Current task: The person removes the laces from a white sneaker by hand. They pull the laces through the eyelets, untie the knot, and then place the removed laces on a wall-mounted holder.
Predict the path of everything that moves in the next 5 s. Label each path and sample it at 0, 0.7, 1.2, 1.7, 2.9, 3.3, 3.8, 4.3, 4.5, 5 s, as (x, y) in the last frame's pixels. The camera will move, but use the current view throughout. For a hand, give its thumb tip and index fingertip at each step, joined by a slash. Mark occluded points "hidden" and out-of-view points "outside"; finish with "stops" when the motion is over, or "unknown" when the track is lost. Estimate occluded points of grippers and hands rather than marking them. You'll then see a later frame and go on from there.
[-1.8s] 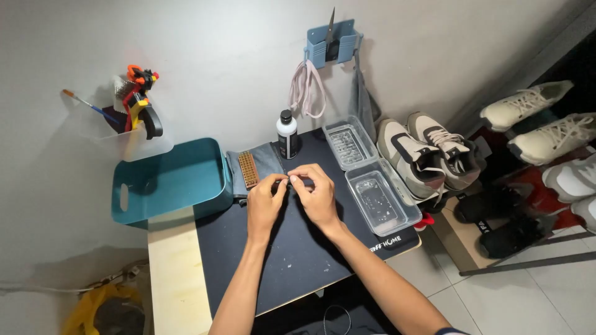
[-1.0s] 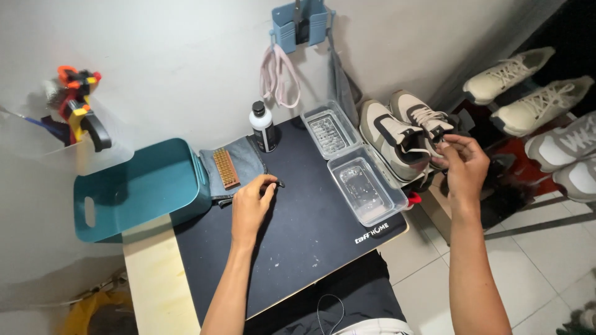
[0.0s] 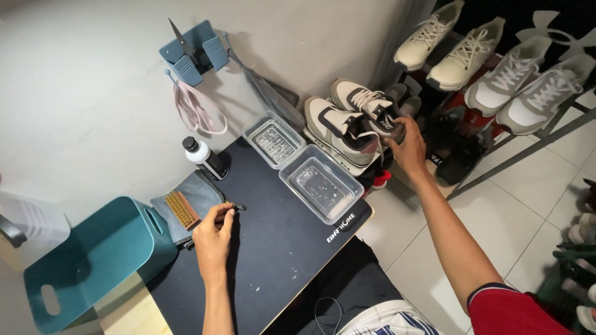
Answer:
white and grey sneaker: (370, 109) (392, 84) (386, 102) (280, 212) (230, 265) (225, 273) (221, 277) (208, 269) (201, 269) (201, 268)
white shoelace: (367, 99) (396, 71) (404, 92) (283, 198) (226, 254) (222, 257) (220, 260) (207, 251) (201, 252) (202, 253)
left hand: (230, 212)/(232, 207) (225, 211)/(227, 209) (222, 212)/(225, 209) (188, 223)/(202, 210) (198, 224)/(193, 214) (204, 221)/(199, 209) (207, 216)/(204, 206) (188, 210)/(187, 204) (186, 217)/(187, 211) (161, 239)/(162, 235)
right hand: (387, 140)/(395, 122) (400, 133)/(421, 125) (399, 176)/(428, 164) (357, 270)/(367, 242) (254, 233)/(256, 222) (251, 230)/(247, 220) (236, 227)/(230, 218) (218, 221)/(208, 215) (214, 218)/(206, 208) (183, 212)/(182, 202)

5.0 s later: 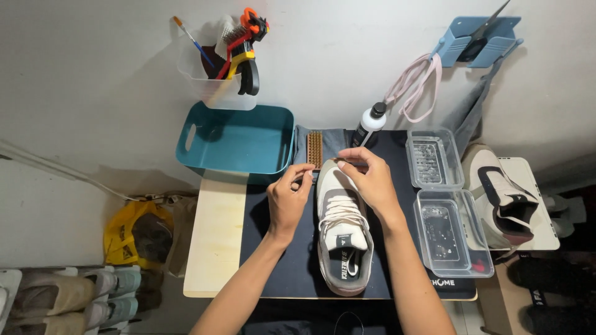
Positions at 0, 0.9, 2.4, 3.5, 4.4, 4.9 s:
white shoelace: (342, 212) (339, 212) (346, 211) (351, 212) (353, 210) (372, 211)
left hand: (308, 171)/(312, 168) (328, 212)/(316, 213) (352, 250)/(348, 244) (377, 243)/(359, 247) (361, 224)/(354, 199) (355, 225)/(363, 222)
right hand: (337, 163)/(339, 154) (357, 201)/(354, 197) (371, 239)/(375, 211) (377, 223)/(381, 203) (370, 230)/(370, 223) (391, 206)/(390, 206)

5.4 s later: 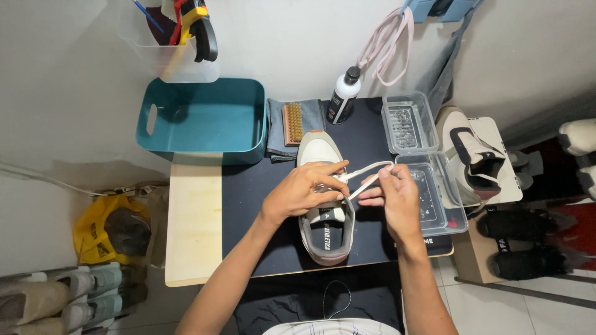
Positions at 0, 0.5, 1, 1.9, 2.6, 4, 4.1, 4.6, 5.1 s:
white shoelace: (361, 179) (357, 181) (333, 183) (325, 182) (334, 182) (329, 180) (326, 183) (326, 181) (317, 178)
left hand: (341, 197)/(345, 194) (342, 196)/(344, 194) (327, 168)/(331, 165) (305, 198)/(308, 188) (323, 201)/(321, 195) (311, 204)/(310, 192) (311, 207)/(311, 193) (305, 193)/(308, 185) (308, 194)/(308, 185)
right hand: (383, 170)/(379, 172) (351, 194)/(351, 198) (363, 187)/(373, 171) (336, 185)/(337, 187) (352, 189)/(350, 185) (345, 162)/(350, 153) (337, 193)/(342, 182) (342, 208)/(322, 193) (309, 204)/(312, 198)

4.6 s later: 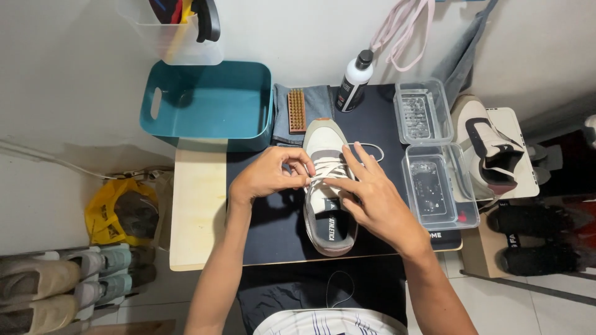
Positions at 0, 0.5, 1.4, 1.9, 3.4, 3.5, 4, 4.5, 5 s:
white shoelace: (331, 171) (322, 168) (331, 182) (328, 183) (312, 175) (313, 176) (311, 170) (306, 164) (299, 178)
left hand: (309, 183)/(312, 175) (312, 185)/(312, 176) (306, 190)/(311, 175) (303, 196)/(310, 174) (296, 161)/(287, 150) (302, 167)/(294, 154) (299, 168)/(275, 155) (292, 147)/(272, 159) (312, 206)/(294, 197)
right hand: (346, 200)/(326, 184) (312, 195)/(316, 189) (346, 217)/(359, 216) (328, 190)/(332, 180) (306, 212)/(313, 165) (306, 212)/(314, 165) (307, 212)/(315, 163) (309, 195)/(317, 186) (298, 175)/(311, 177)

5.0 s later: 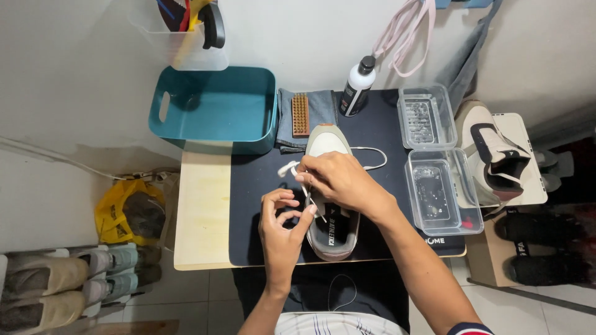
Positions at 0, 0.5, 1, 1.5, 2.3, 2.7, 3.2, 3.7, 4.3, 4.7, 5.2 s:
white shoelace: (300, 179) (307, 169) (290, 156) (343, 190) (343, 183) (344, 184) (345, 181) (346, 177) (351, 178) (350, 176) (356, 172)
left hand: (312, 207)/(295, 198) (308, 196)/(308, 190) (273, 174)/(275, 179) (279, 208)/(293, 213) (324, 190)/(344, 176) (339, 183)/(345, 175) (355, 171)/(352, 173) (344, 172)/(346, 174) (345, 181)/(347, 179) (353, 168)/(352, 167) (349, 184)/(352, 179)
right hand: (299, 176)/(312, 178) (304, 153)/(310, 157) (305, 181)/(303, 167) (384, 198)/(366, 164) (356, 180)/(357, 183) (357, 173)/(357, 176) (353, 186)/(352, 183) (356, 179)/(359, 173) (371, 168)/(368, 169) (352, 185)/(356, 183) (381, 160)/(381, 161)

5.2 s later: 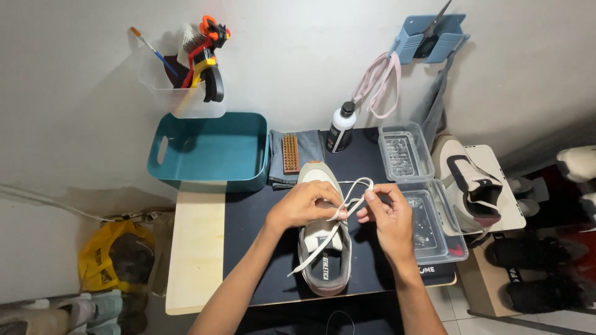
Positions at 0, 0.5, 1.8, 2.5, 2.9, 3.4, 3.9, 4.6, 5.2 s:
white shoelace: (346, 205) (345, 205) (338, 210) (325, 215) (316, 211) (314, 212) (322, 211) (322, 212) (316, 211)
left hand: (341, 217)/(343, 212) (345, 198)/(346, 197) (333, 175)/(339, 184) (301, 214)/(296, 220) (306, 220)/(299, 219) (303, 213)/(301, 214) (303, 216)/(300, 216) (304, 208)/(302, 213) (304, 209)/(301, 213)
right hand: (369, 193)/(369, 193) (340, 217)/(344, 213) (360, 203)/(350, 205) (350, 249)/(341, 234) (321, 226)/(319, 216) (318, 223)/(316, 216) (344, 206)/(337, 195) (344, 235)/(335, 223) (323, 225)/(322, 219)

